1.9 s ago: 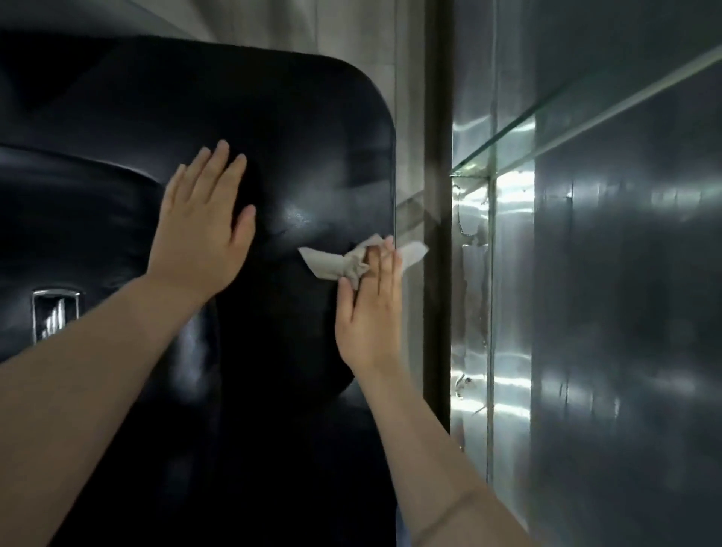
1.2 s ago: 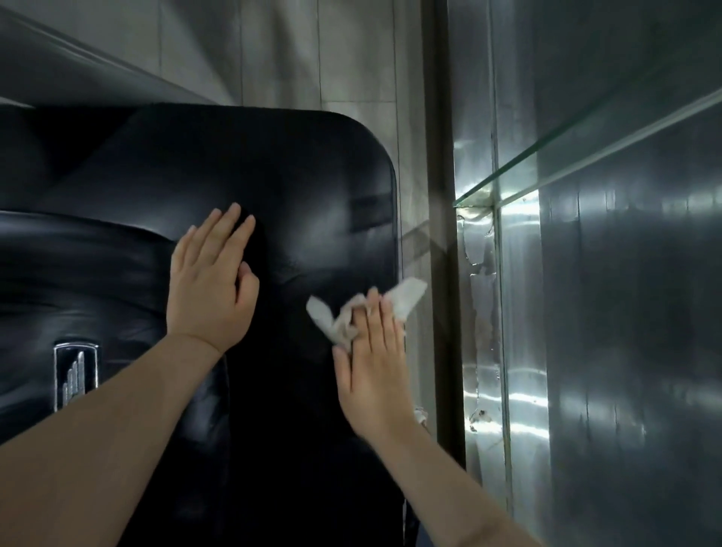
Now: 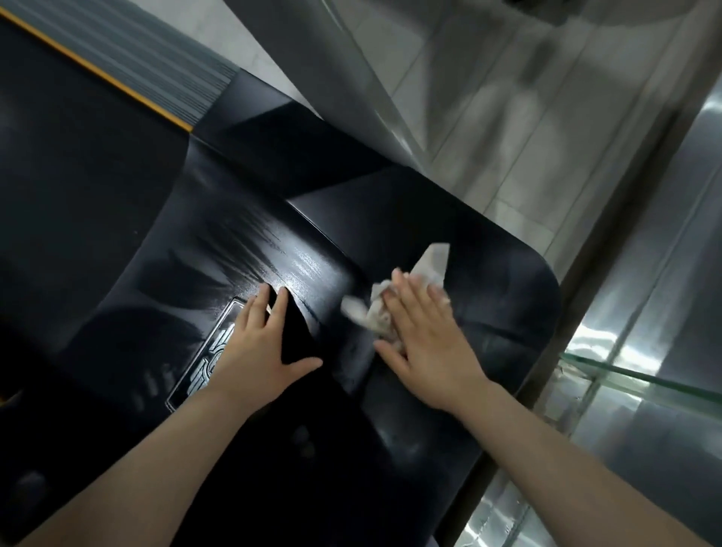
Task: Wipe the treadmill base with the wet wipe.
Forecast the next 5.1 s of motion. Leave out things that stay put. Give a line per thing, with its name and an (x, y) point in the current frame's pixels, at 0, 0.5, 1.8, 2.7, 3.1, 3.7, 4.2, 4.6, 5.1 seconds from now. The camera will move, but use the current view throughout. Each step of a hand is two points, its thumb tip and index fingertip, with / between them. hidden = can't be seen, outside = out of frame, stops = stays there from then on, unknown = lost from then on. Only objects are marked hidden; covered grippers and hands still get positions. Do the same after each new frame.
white wet wipe: (393, 295) (458, 313) (278, 159) (252, 160) (300, 169) (247, 130) (224, 153) (257, 155) (333, 240)
left hand: (322, 356)/(278, 284) (376, 314)/(277, 286) (294, 297)/(209, 265) (292, 295)/(204, 264) (290, 296)/(201, 266) (290, 293)/(197, 266) (289, 296)/(198, 269) (287, 288)/(183, 293) (419, 320)/(387, 352)
right hand: (379, 338)/(391, 287) (447, 340)/(460, 304) (279, 179)/(276, 150) (249, 176)/(247, 139) (303, 191)/(299, 161) (252, 151)/(243, 124) (233, 173)/(219, 144) (269, 168)/(249, 150) (362, 250)/(323, 246)

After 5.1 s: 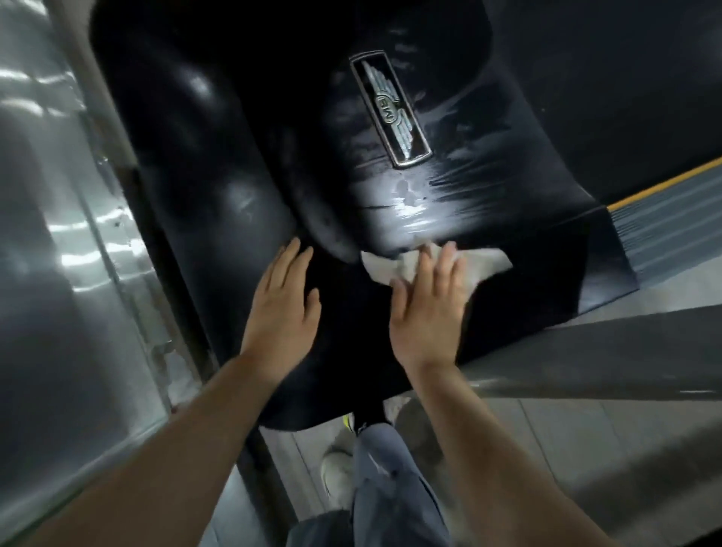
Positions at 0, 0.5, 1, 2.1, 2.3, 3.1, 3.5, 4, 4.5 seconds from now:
white wet wipe: (426, 263) (278, 319) (236, 307) (181, 289) (185, 301) (235, 388) (275, 394) (324, 402) (372, 410)
left hand: (313, 288)/(306, 245) (291, 376)/(287, 341) (203, 330)/(203, 302) (198, 305)/(230, 290) (208, 309)/(234, 303) (251, 388)/(270, 381) (275, 411)/(277, 396) (331, 397)/(343, 370) (361, 410)/(367, 398)
right hand: (402, 281)/(427, 252) (286, 351)/(263, 336) (284, 300)/(277, 257) (217, 350)/(206, 305) (217, 350)/(206, 305) (222, 347)/(214, 307) (273, 340)/(248, 318) (411, 413)/(394, 385) (472, 439)/(453, 401)

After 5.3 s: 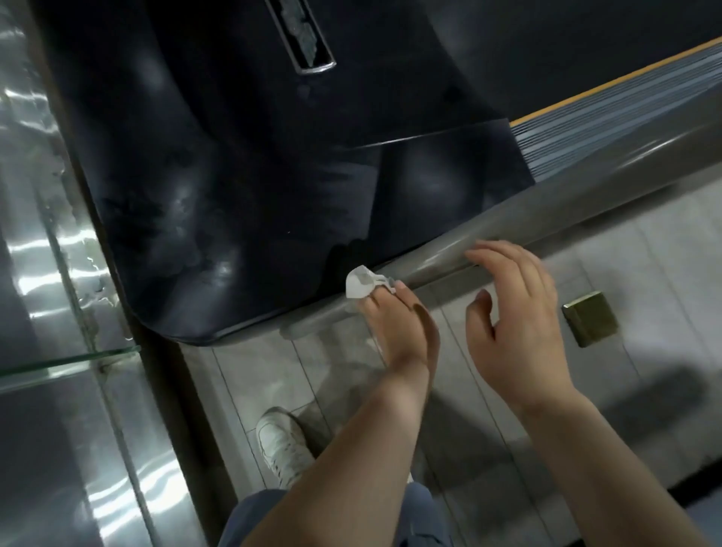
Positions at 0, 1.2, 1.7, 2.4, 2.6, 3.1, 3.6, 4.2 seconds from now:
white wet wipe: (367, 283) outside hidden hidden hidden hidden hidden hidden
left hand: (389, 285)/(383, 288) outside unknown

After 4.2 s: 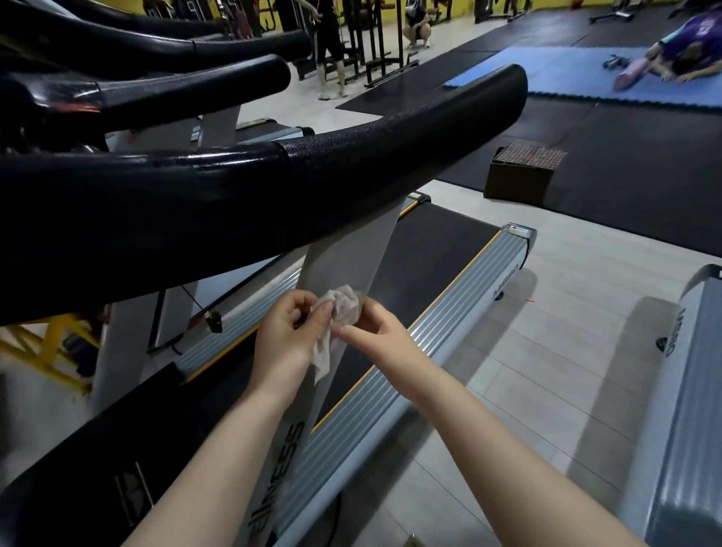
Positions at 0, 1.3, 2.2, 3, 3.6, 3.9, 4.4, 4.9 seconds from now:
white wet wipe: (335, 316) (339, 247) (377, 231) (321, 290) (309, 330) (287, 369) (293, 389) (320, 413)
left hand: (328, 304)/(324, 307) (342, 223)/(372, 191) (343, 219)/(368, 195) (344, 222)/(368, 199) (298, 329)/(312, 302) (279, 355)/(286, 328) (266, 355)/(299, 362) (272, 361)/(294, 354)
right hand: (333, 329)/(336, 303) (336, 249)/(336, 240) (375, 243)/(383, 230) (324, 302)/(323, 296) (309, 344)/(311, 334) (290, 376)/(295, 366) (301, 396)/(298, 383) (326, 417)/(324, 416)

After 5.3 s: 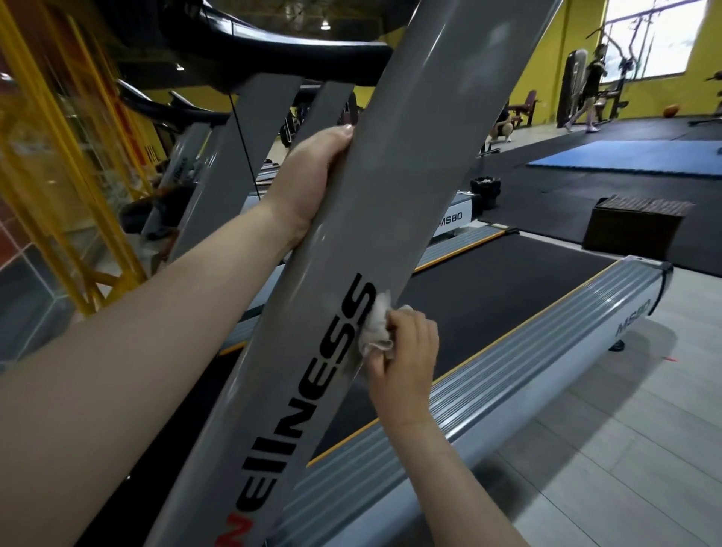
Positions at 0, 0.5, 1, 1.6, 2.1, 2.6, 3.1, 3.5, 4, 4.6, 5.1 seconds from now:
white wet wipe: (377, 325) (290, 354) (240, 416) (249, 488) (230, 546) outside outside outside outside outside outside
left hand: (351, 134)/(378, 147) (279, 274)/(296, 263) (199, 388)/(238, 377) (191, 384)/(237, 387) (191, 386)/(240, 393) (187, 386)/(231, 399) (124, 489)/(136, 471) outside outside outside outside
right hand: (374, 326)/(382, 314) (290, 359)/(301, 347) (257, 418)/(258, 407) (265, 460)/(258, 462) (249, 519)/(240, 521) (195, 532)/(170, 539) outside outside (153, 484)/(167, 485) (155, 489)/(190, 499) outside

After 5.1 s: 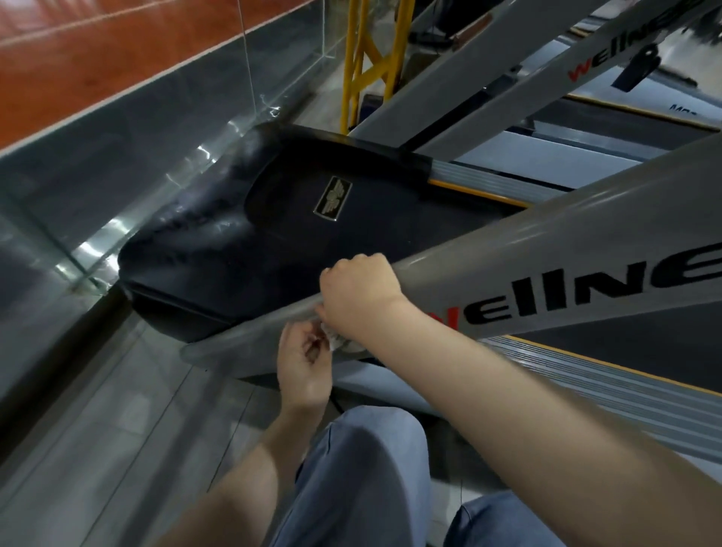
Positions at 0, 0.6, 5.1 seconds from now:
white wet wipe: (329, 337) (275, 362) (295, 369)
left hand: (322, 339)/(326, 335) (280, 364)/(278, 358) (294, 375)/(302, 374)
right hand: (326, 292)/(337, 285) (318, 306)/(333, 304) (314, 386)/(312, 389)

